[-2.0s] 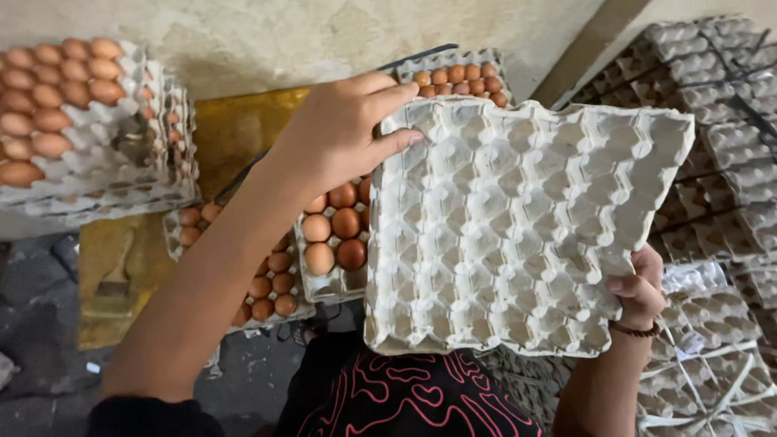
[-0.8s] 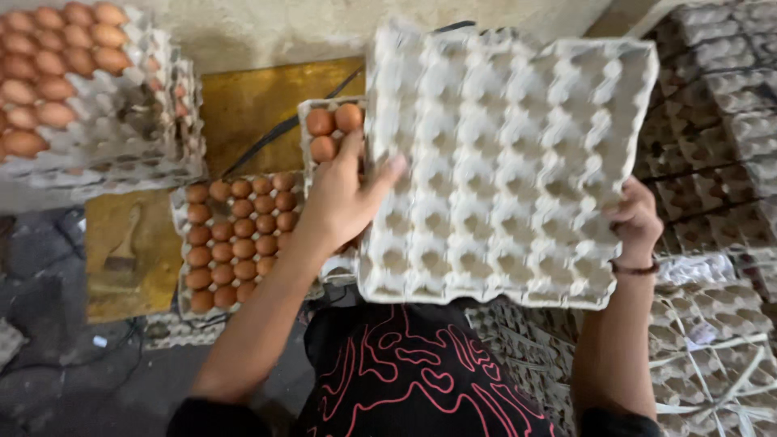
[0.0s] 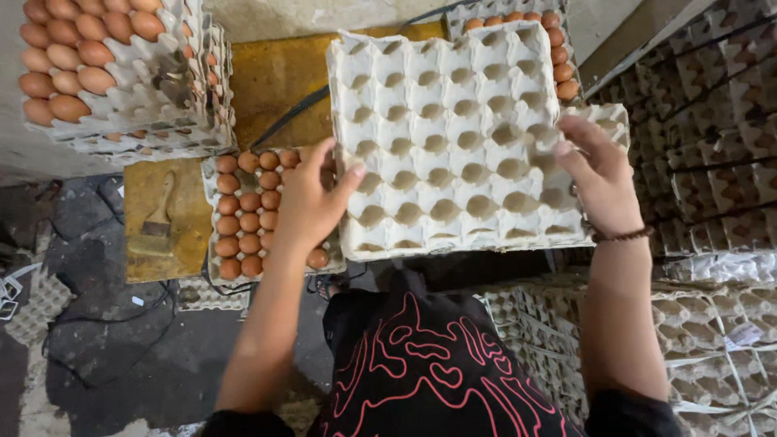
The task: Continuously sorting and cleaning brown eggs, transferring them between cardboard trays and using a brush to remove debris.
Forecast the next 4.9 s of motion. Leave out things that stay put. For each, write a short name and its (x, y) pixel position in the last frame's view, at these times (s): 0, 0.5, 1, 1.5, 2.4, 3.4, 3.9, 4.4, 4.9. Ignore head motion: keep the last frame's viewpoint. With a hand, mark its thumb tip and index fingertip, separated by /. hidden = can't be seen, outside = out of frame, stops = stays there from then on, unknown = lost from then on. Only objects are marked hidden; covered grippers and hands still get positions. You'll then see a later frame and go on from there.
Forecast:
gray cardboard egg tray: (452, 143) (492, 135) (434, 145) (439, 138) (454, 145) stops
left hand: (361, 168)/(339, 145) (353, 76)/(361, 45) (401, 38)/outside (391, 189)/(348, 134) (230, 264)/(224, 249) (222, 280)/(221, 282) (243, 283)/(241, 273) (260, 288)/(261, 263) (260, 285)/(261, 261)
right hand: (563, 148)/(563, 125) (622, 171)/(585, 124) (503, 283)/(494, 273) (516, 158)/(538, 115) (514, 264)/(460, 306) (324, 278)/(330, 265) (300, 273)/(310, 254) (297, 266)/(290, 253) (272, 281)/(270, 263)

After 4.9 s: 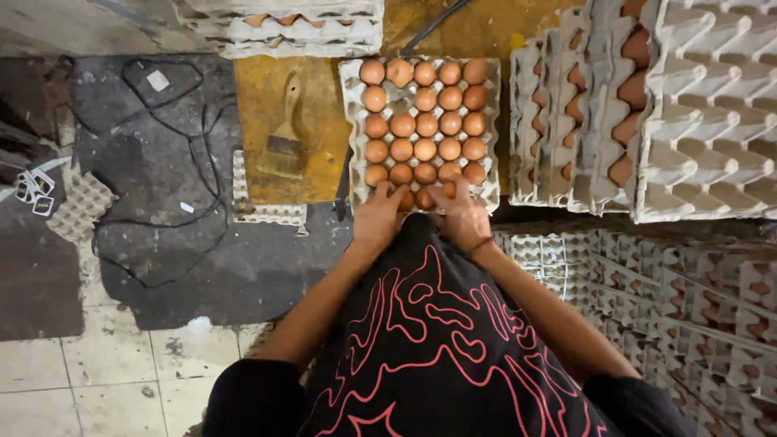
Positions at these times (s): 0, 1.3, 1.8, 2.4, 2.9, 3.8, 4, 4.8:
brown egg: hidden (650, 199) (764, 193) (697, 197) stops
brown egg: hidden hidden outside (746, 152) stops
brown egg: hidden (621, 143) (721, 151) (726, 95) (704, 106) stops
brown egg: hidden outside outside outside (748, 104) stops
left hand: (407, 221)/(408, 195) (661, 243)/(675, 181) (756, 214)/outside (758, 123)/outside (711, 105)/(712, 96) (376, 174)/(366, 149) (342, 167)/(341, 162) outside
right hand: (431, 220)/(430, 200) (765, 237)/outside outside (774, 128)/outside outside (465, 195)/(478, 173) (475, 193)/(486, 177) (445, 187)/(453, 175)

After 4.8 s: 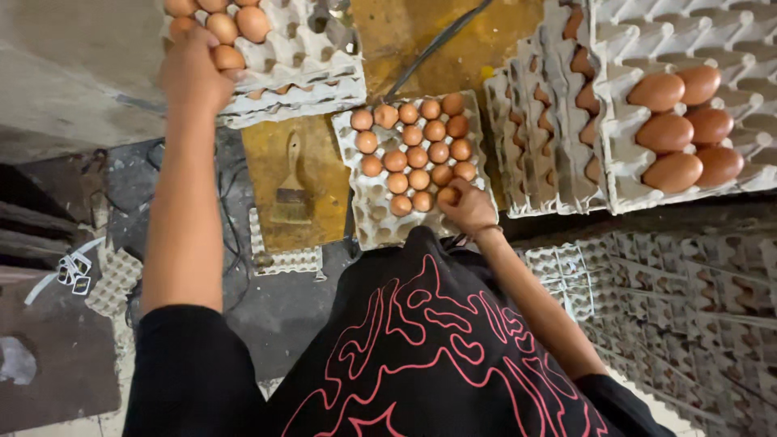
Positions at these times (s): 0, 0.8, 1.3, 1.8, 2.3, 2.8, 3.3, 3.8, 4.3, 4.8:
brown egg: hidden hidden (399, 188) (657, 36) (647, 52) stops
brown egg: hidden hidden (566, 245) (695, 37) (691, 44) stops
brown egg: hidden hidden (368, 188) outside outside outside stops
brown egg: hidden hidden (601, 175) outside outside outside outside stops
left hand: (243, 67)/(218, 45) (404, 222)/(400, 198) (412, 206)/(391, 186) (665, 59)/(674, 26) outside outside outside (390, 154)/(389, 147) (400, 205)/(390, 181) (422, 203)/(418, 177)
right hand: (444, 206)/(450, 194) (426, 199)/(422, 198) (573, 259)/(572, 204) (746, 22)/outside outside outside (668, 13)/outside (609, 155)/(578, 153) (457, 182)/(464, 162) (431, 189)/(443, 171)

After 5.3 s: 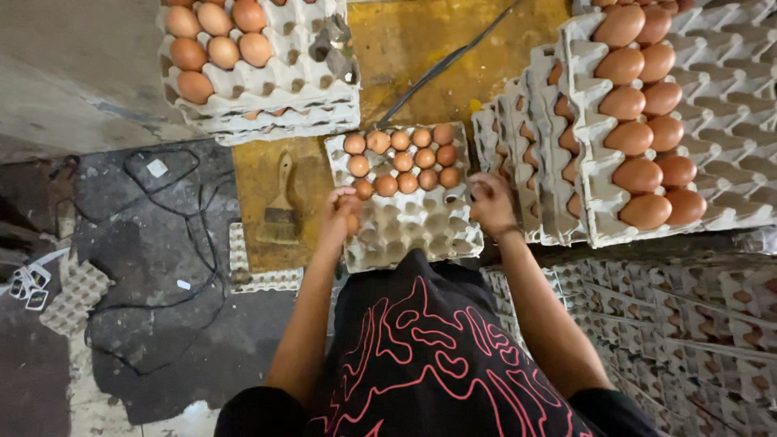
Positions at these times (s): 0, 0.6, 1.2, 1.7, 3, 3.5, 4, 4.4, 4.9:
brown egg: hidden hidden (746, 185) (706, 200) (739, 193) stops
brown egg: hidden hidden outside (764, 185) outside outside hidden hidden hidden
brown egg: hidden hidden hidden (771, 162) (747, 159) (747, 159) (747, 159) (742, 156) (764, 189)
brown egg: hidden hidden outside hidden outside (733, 123) (751, 119) stops
brown egg: hidden hidden hidden hidden outside (748, 124) stops
left hand: (355, 201)/(356, 192) (372, 197)/(358, 174) (729, 222)/(735, 182) (682, 224)/(678, 194) (749, 129)/outside (696, 148)/(718, 125) (687, 189)/(700, 160) (722, 223)/(727, 185) (736, 216)/(748, 181)
right hand: (473, 188)/(469, 177) (447, 212)/(455, 202) outside (744, 216)/(741, 182) (776, 122)/(774, 78) (749, 217)/(768, 182) outside (737, 186)/(747, 160) (758, 210)/(729, 180)

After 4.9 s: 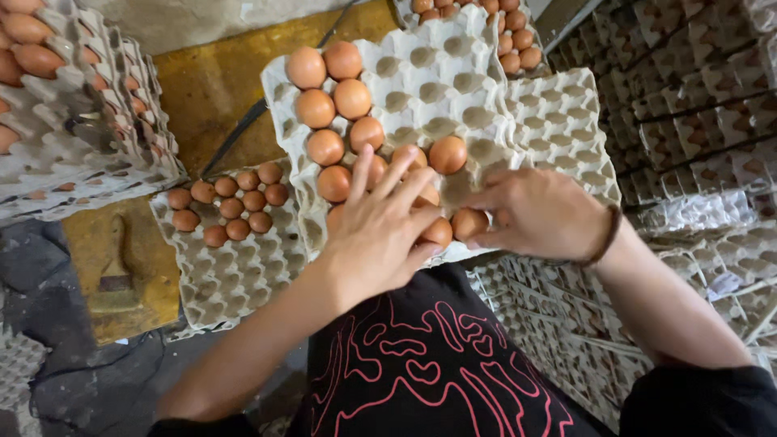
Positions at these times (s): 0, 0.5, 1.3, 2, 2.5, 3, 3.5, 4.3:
brown egg: (436, 231) (395, 192) (401, 170) (412, 173) (427, 204) stops
brown egg: (426, 197) (426, 197) hidden hidden (488, 173) (462, 189) stops
brown egg: (469, 223) (469, 227) (437, 235) stops
left hand: (439, 257)/(446, 219) (417, 227)/(400, 171) (416, 200)/(401, 157) (422, 206)/(416, 170) (431, 221)/(429, 205) (415, 265)/(406, 244) (417, 273)/(392, 237) (216, 264)/(206, 239)
right hand: (468, 245)/(451, 213) (436, 210)/(463, 200) (434, 250)/(467, 237) (429, 253)/(451, 231) (478, 200)/(477, 166) (472, 197)/(473, 181) (451, 187)/(472, 181) (220, 371)/(213, 348)

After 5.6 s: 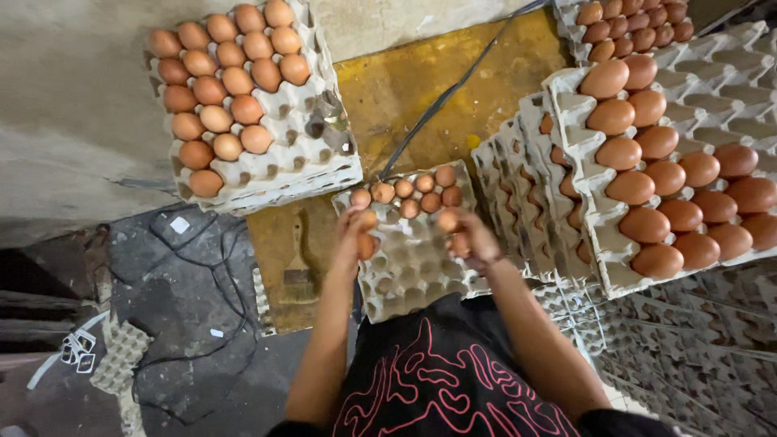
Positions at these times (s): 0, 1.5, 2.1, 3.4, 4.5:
brown egg: (364, 245) (388, 279) (681, 142) (684, 130) (684, 130)
brown egg: (364, 220) (393, 245) (663, 97) (677, 94) (677, 94)
brown egg: (459, 244) (558, 351) outside (718, 121) (718, 121)
brown egg: hidden hidden hidden (699, 46) (667, 77)
brown egg: (448, 220) (549, 326) hidden (742, 28) (701, 72)
left hand: (367, 217)/(366, 210) (374, 253)/(394, 257) (687, 172)/(664, 137) (696, 65)/(693, 48) (372, 223)/(366, 196)
right hand: (447, 220)/(443, 213) (584, 365)/(538, 332) outside (702, 62)/(707, 22) (467, 333)/(454, 320)

